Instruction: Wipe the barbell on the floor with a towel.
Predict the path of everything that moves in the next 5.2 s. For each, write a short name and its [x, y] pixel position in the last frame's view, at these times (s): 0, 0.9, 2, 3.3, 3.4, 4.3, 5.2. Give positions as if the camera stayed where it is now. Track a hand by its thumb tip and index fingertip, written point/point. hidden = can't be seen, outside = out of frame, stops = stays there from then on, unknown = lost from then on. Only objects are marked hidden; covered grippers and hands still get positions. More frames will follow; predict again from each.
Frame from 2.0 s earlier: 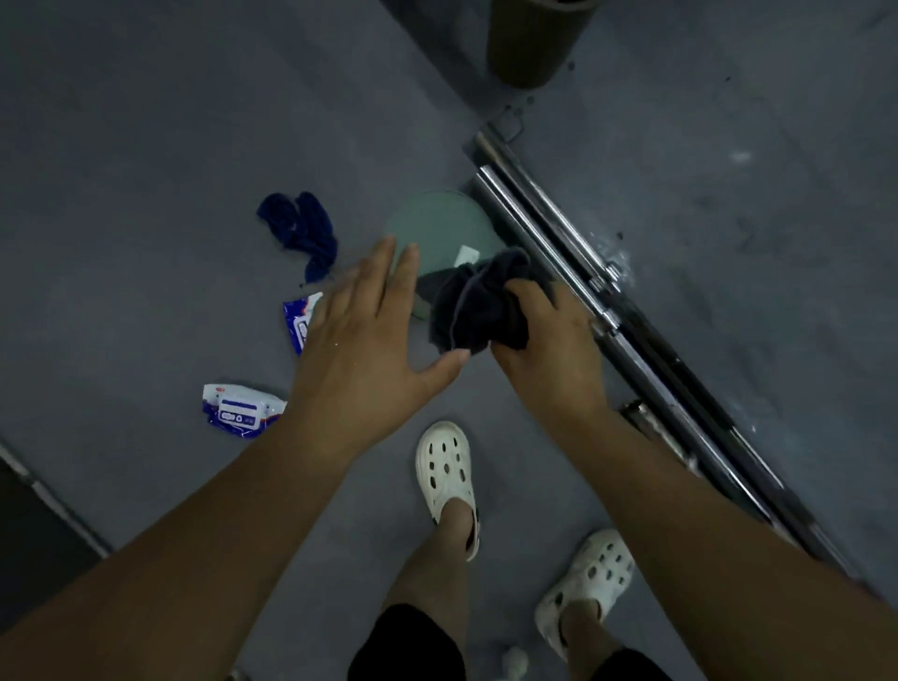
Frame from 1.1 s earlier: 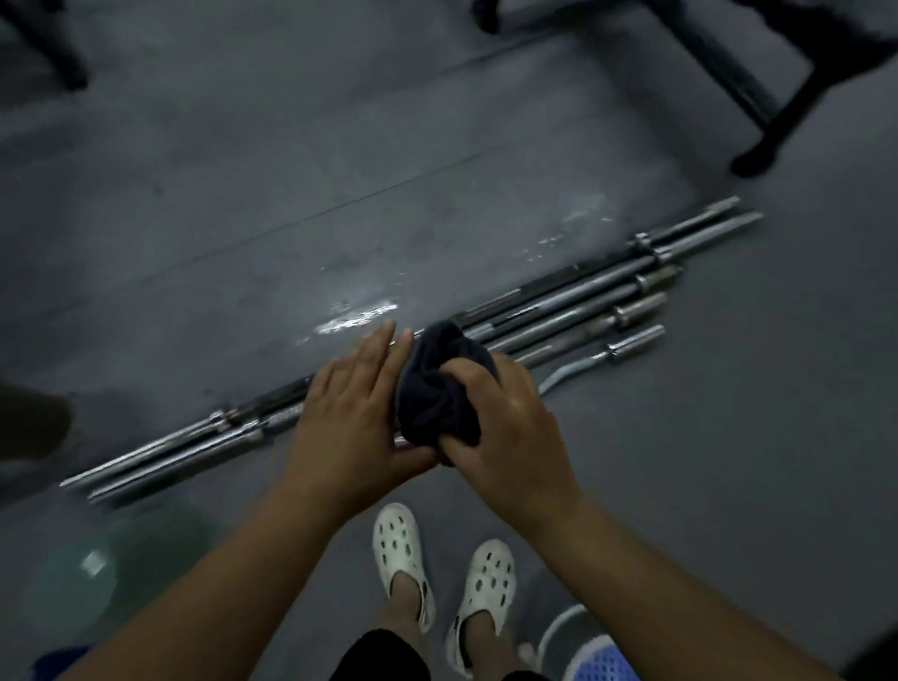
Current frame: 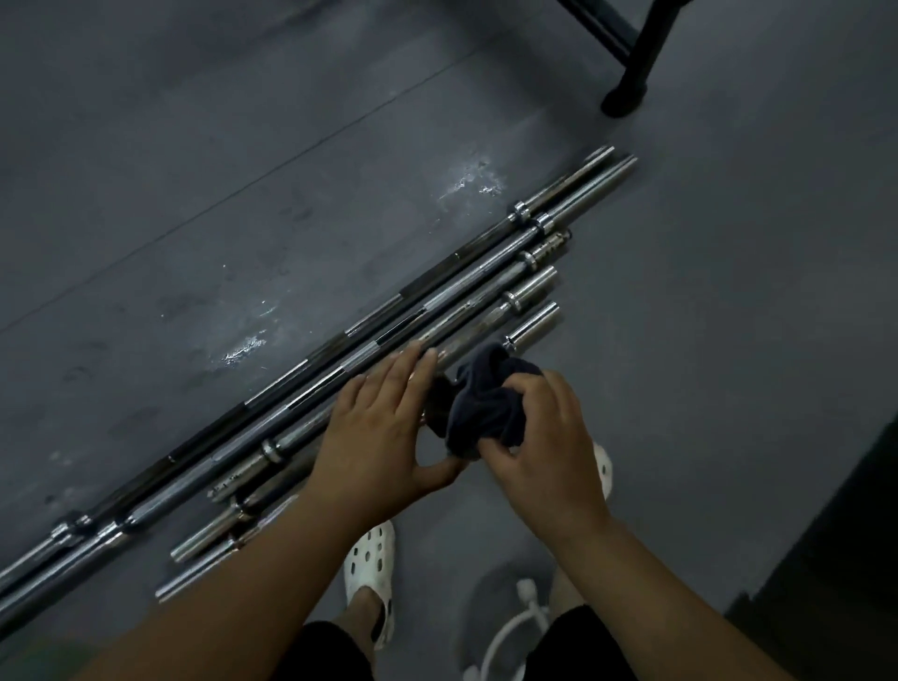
dark navy towel with white lettering: [487, 402] [494, 400] [494, 389] [550, 466] [542, 456] [500, 416] [493, 409]
left hand: [467, 451]/[427, 348] [471, 423]/[444, 383] [448, 433]/[431, 405] [519, 431]/[516, 395] [512, 420]/[509, 381] [463, 426]/[457, 391] [455, 427]/[452, 386]
right hand: [479, 432]/[501, 386] [503, 406]/[493, 382] [499, 405]/[494, 380] [572, 413]/[566, 406] [569, 403]/[559, 402] [494, 371]/[485, 347] [482, 384]/[465, 372]

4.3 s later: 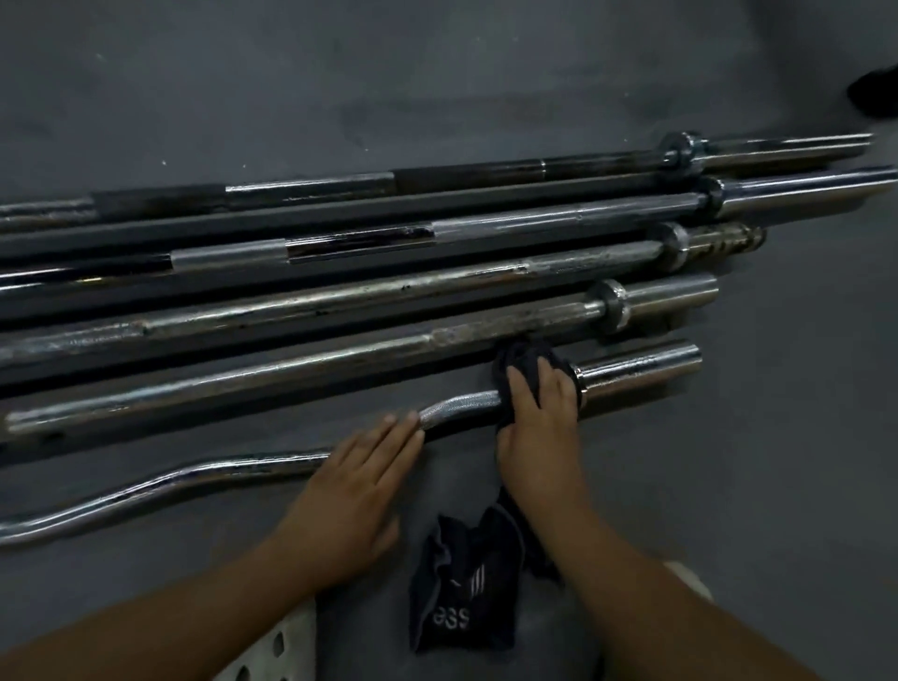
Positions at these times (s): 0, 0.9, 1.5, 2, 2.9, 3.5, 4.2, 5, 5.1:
dark navy towel with white lettering: [484, 541] [477, 520] [462, 537] [454, 514] [471, 509] [474, 506] [469, 507] [446, 513] [445, 513]
left hand: [389, 529]/[414, 437] [370, 521]/[409, 421] [375, 521]/[410, 419] [377, 522]/[408, 419] [381, 525]/[408, 417] [378, 520]/[409, 416] stops
right hand: [514, 428]/[516, 370] [478, 446]/[452, 402] [444, 450]/[464, 408] [450, 423]/[467, 412] [499, 408]/[506, 411] [521, 408]/[517, 388] [524, 434]/[520, 375] [462, 469]/[435, 411] [463, 452]/[433, 399]

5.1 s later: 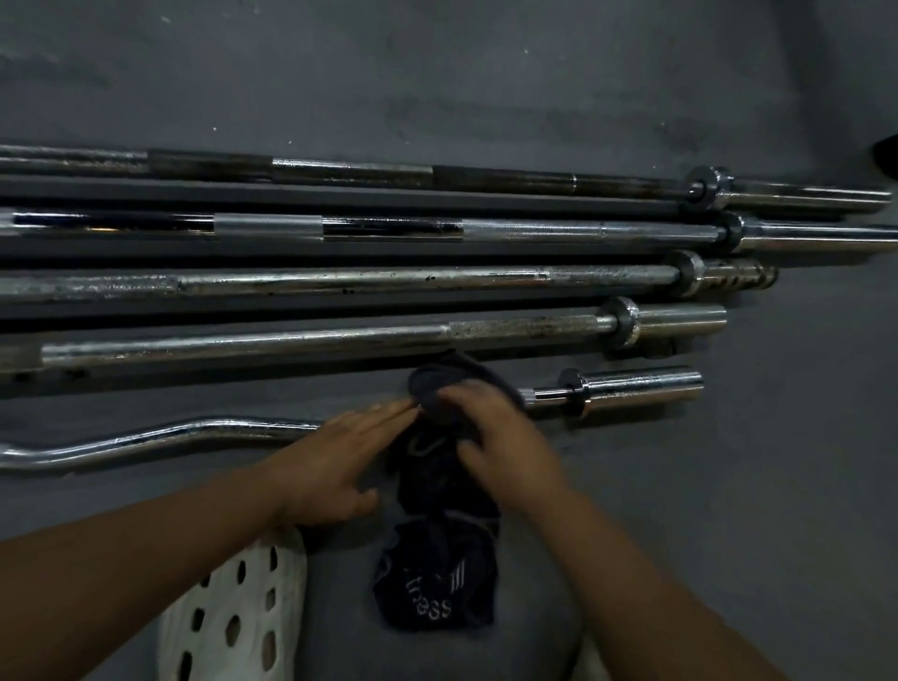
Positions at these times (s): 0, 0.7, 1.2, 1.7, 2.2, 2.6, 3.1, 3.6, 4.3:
dark navy towel with white lettering: [442, 498] [448, 503] [439, 508] [433, 505] [449, 490] [448, 496] [416, 519] [446, 499] [445, 504]
right hand: [466, 443]/[444, 389] [507, 458]/[500, 401] [489, 414]/[498, 405] [475, 421]/[465, 407] [535, 429]/[539, 379] [515, 428]/[535, 397] [419, 464]/[408, 400] [528, 443]/[537, 385] [541, 435]/[556, 422]

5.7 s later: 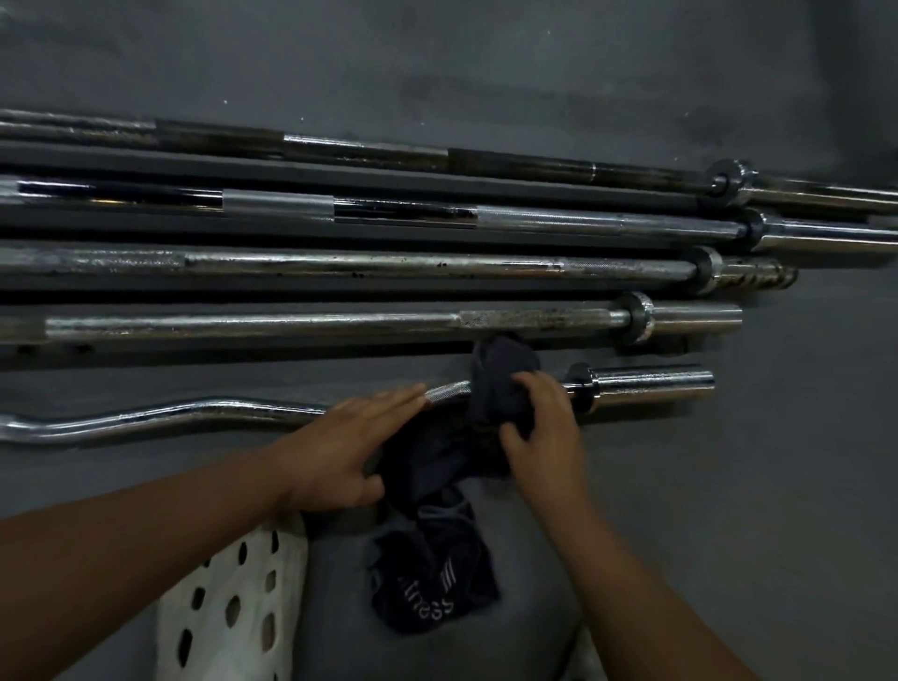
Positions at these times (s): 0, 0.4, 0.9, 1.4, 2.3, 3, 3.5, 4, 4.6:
dark navy towel with white lettering: [446, 484] [449, 485] [449, 484] [429, 497] [443, 485] stops
right hand: [511, 430]/[516, 382] [553, 394]/[586, 379] [503, 421]/[524, 371] [449, 463]/[428, 399] [512, 444]/[508, 381] [500, 449]/[495, 382] [525, 423]/[509, 384] [483, 419]/[496, 378] [540, 399]/[555, 384]

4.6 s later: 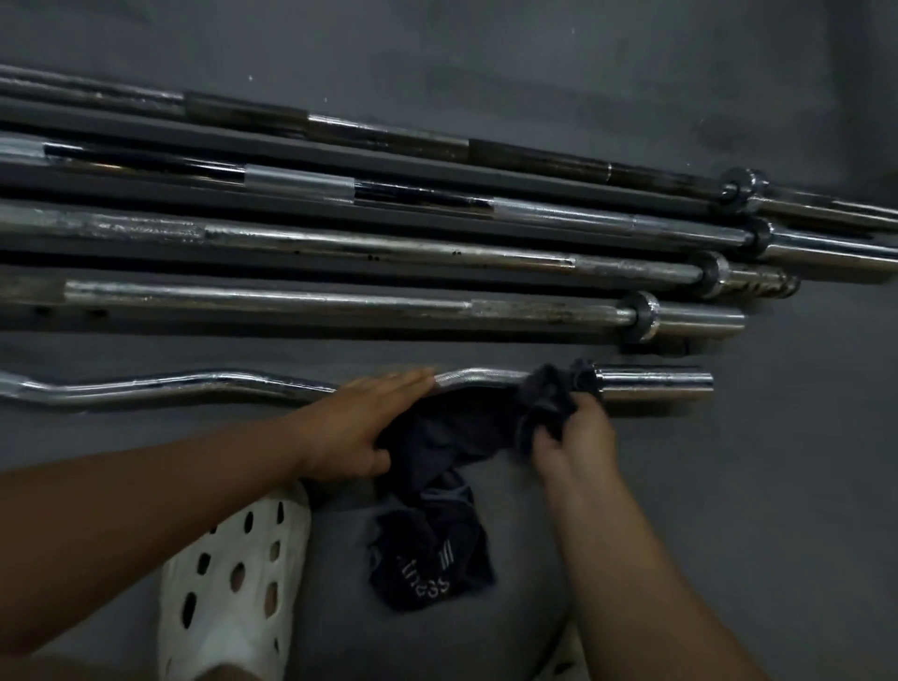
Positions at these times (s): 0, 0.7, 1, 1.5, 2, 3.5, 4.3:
dark navy towel with white lettering: [446, 477] [445, 469] [437, 468] [438, 478] [428, 498] [444, 462] [439, 472]
left hand: [385, 459]/[434, 371] [390, 459]/[434, 371] [387, 460]/[432, 373] [373, 463]/[424, 383] [377, 477]/[418, 382] [390, 488]/[414, 379] [336, 467]/[382, 396]
right hand: [543, 392]/[559, 378] [551, 371]/[574, 357] [521, 400]/[514, 362] [467, 434]/[473, 383] [440, 446]/[447, 422] [511, 386]/[533, 358] [523, 383]/[557, 363]

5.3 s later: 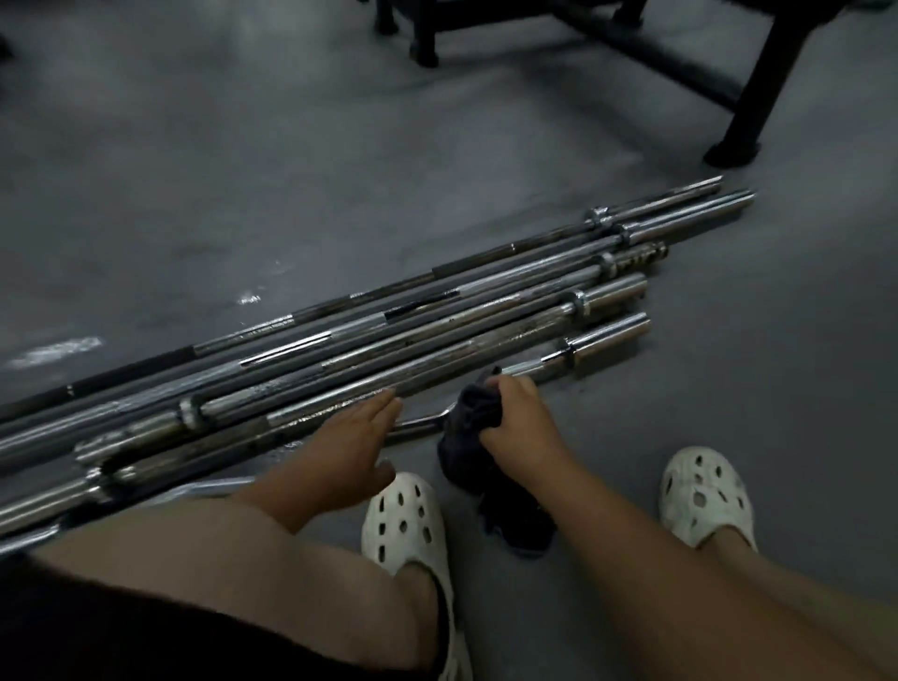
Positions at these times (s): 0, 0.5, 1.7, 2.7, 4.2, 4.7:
dark navy towel with white lettering: [488, 468] [470, 465] [462, 452] [443, 454] [471, 452] [488, 456]
left hand: [395, 464]/[401, 392] [347, 470]/[359, 404] [361, 498]/[359, 440] [358, 503]/[358, 443] [374, 486]/[379, 441] [372, 486]/[377, 440]
right hand: [487, 431]/[480, 393] [474, 424]/[452, 397] [391, 457]/[378, 434] [442, 421]/[453, 399] [484, 416]/[482, 393] [488, 418]/[504, 392]

